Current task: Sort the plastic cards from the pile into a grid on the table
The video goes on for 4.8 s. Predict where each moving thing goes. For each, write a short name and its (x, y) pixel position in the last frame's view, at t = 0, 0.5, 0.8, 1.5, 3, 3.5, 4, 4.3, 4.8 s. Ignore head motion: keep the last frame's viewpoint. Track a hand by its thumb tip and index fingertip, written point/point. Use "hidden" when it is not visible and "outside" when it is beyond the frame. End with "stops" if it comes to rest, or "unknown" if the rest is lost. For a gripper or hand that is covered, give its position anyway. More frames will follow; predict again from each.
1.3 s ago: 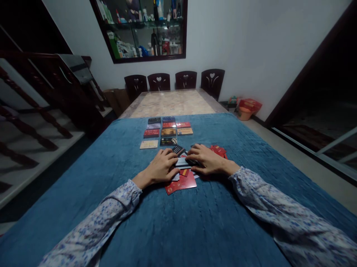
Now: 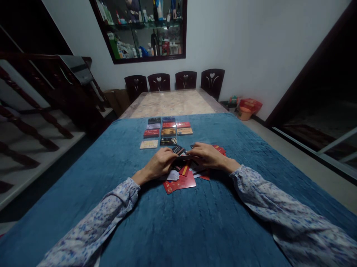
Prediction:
pale blue card with black stripe: (183, 156) (183, 154) (183, 154) (182, 154) (163, 139) (152, 128) stops
left hand: (173, 159)/(178, 160) (172, 156)/(177, 154) (171, 157)/(178, 152) (169, 159)/(178, 150) (156, 146)/(160, 135) (147, 135)/(150, 127) (149, 130)/(150, 127) stops
right hand: (192, 156)/(186, 156) (192, 155)/(185, 148) (192, 155)/(185, 150) (189, 157)/(183, 148) (172, 144)/(168, 135) (161, 133)/(160, 128) (159, 129)/(159, 126) stops

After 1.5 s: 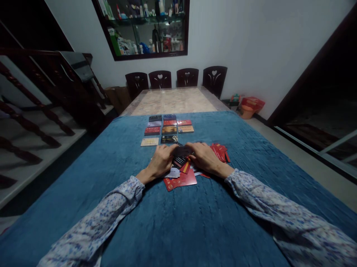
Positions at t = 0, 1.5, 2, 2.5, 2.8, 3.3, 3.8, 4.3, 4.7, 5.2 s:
pale blue card with black stripe: (183, 151) (164, 137) (154, 126) stops
left hand: (170, 156)/(179, 147) (157, 144)/(161, 132) (148, 132)/(151, 124) (149, 128)/(151, 124) (150, 128)/(151, 125) (150, 129)/(152, 127) (150, 129)/(152, 126) (150, 129)/(153, 125) (149, 128)/(152, 125) (149, 122)/(150, 126)
right hand: (189, 155)/(184, 146) (173, 142)/(169, 133) (162, 131)/(161, 126) (160, 126)/(160, 124) (161, 126)/(161, 124) (162, 126)/(161, 126) (161, 127)/(160, 126) (162, 128)/(160, 125) (161, 126)/(160, 125) (166, 120)/(165, 122)

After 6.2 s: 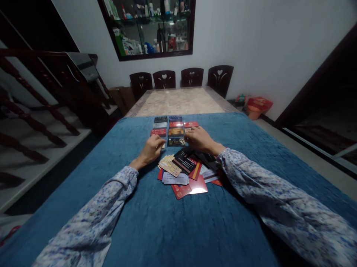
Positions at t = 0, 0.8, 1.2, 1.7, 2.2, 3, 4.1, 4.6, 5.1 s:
black card with pinkish stripe: (185, 161) (185, 161) (184, 163) (183, 165) (184, 168) (184, 165) (183, 159) (183, 158) (183, 156)
left hand: (163, 143)/(166, 144) (174, 158)/(178, 156) (178, 164)/(182, 159) (177, 167)/(181, 163) (177, 172)/(182, 167) (174, 164)/(181, 161) (171, 162)/(180, 155) (170, 160)/(177, 153) (170, 159)/(176, 151)
right hand: (185, 139)/(185, 140) (191, 157)/(193, 155) (186, 166)/(189, 160) (185, 174)/(189, 165) (191, 171)/(193, 168) (191, 160)/(187, 160) (192, 161)/(184, 154) (191, 161)/(185, 151) (192, 157)/(187, 150)

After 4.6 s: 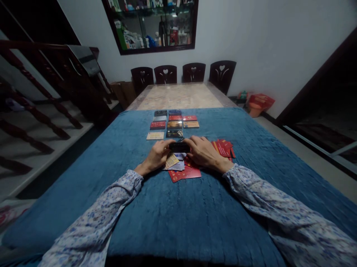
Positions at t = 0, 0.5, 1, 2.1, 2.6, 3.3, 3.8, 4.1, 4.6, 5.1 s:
black card with pinkish stripe: (180, 148) (179, 145) (180, 145) (176, 140) (166, 127) (160, 114) stops
left hand: (168, 150)/(175, 143) (167, 149)/(173, 141) (169, 150)/(174, 140) (168, 148)/(173, 135) (159, 135)/(164, 123) (155, 121)/(159, 114) (155, 118)/(158, 114) (155, 117)/(159, 114) (156, 118)/(159, 115) (156, 118)/(160, 118)
right hand: (187, 152)/(183, 142) (189, 147)/(184, 141) (189, 147)/(184, 141) (186, 145)/(179, 135) (177, 132)/(169, 123) (168, 119)/(166, 113) (167, 116)/(165, 112) (167, 116)/(166, 112) (167, 116)/(165, 114) (167, 116)/(165, 115)

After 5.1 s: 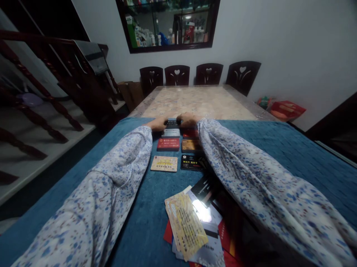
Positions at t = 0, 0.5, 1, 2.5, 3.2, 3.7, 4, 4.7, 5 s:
left hand: (165, 128)/(170, 127) (166, 128)/(171, 125) (164, 124)/(167, 120) (167, 152)/(172, 153) (171, 183)/(176, 184) (175, 204)/(184, 194) (172, 216)/(187, 202) (177, 230)/(186, 219) (177, 226)/(183, 219)
right hand: (180, 126)/(177, 124) (180, 126)/(178, 123) (180, 120)/(177, 116) (188, 151)/(187, 152) (191, 181)/(191, 181) (192, 219)/(187, 205) (188, 242)/(184, 218) (193, 241)/(193, 216) (193, 235)/(195, 220)

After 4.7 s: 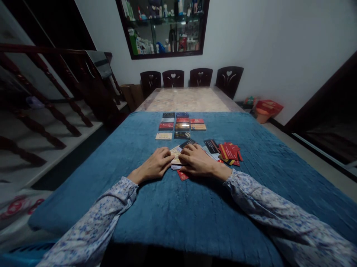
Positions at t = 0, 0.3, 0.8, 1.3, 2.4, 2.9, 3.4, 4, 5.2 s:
pale yellow printed card: (176, 158) (176, 158) (176, 158) (176, 158) (176, 155) (176, 154) (177, 151) (176, 148) (163, 132)
left hand: (171, 163)/(176, 160) (171, 163)/(175, 162) (171, 162)/(171, 166) (172, 164)/(170, 168) (166, 154)/(170, 152) (167, 155)/(171, 151) (164, 155)/(170, 149) (167, 153)/(172, 144) (154, 136)/(161, 129)
right hand: (180, 170)/(180, 161) (180, 167)/(182, 163) (180, 161)/(183, 164) (181, 163)/(183, 164) (186, 153)/(181, 150) (187, 154)/(180, 149) (186, 153)/(181, 146) (185, 150)/(182, 145) (170, 137)/(172, 132)

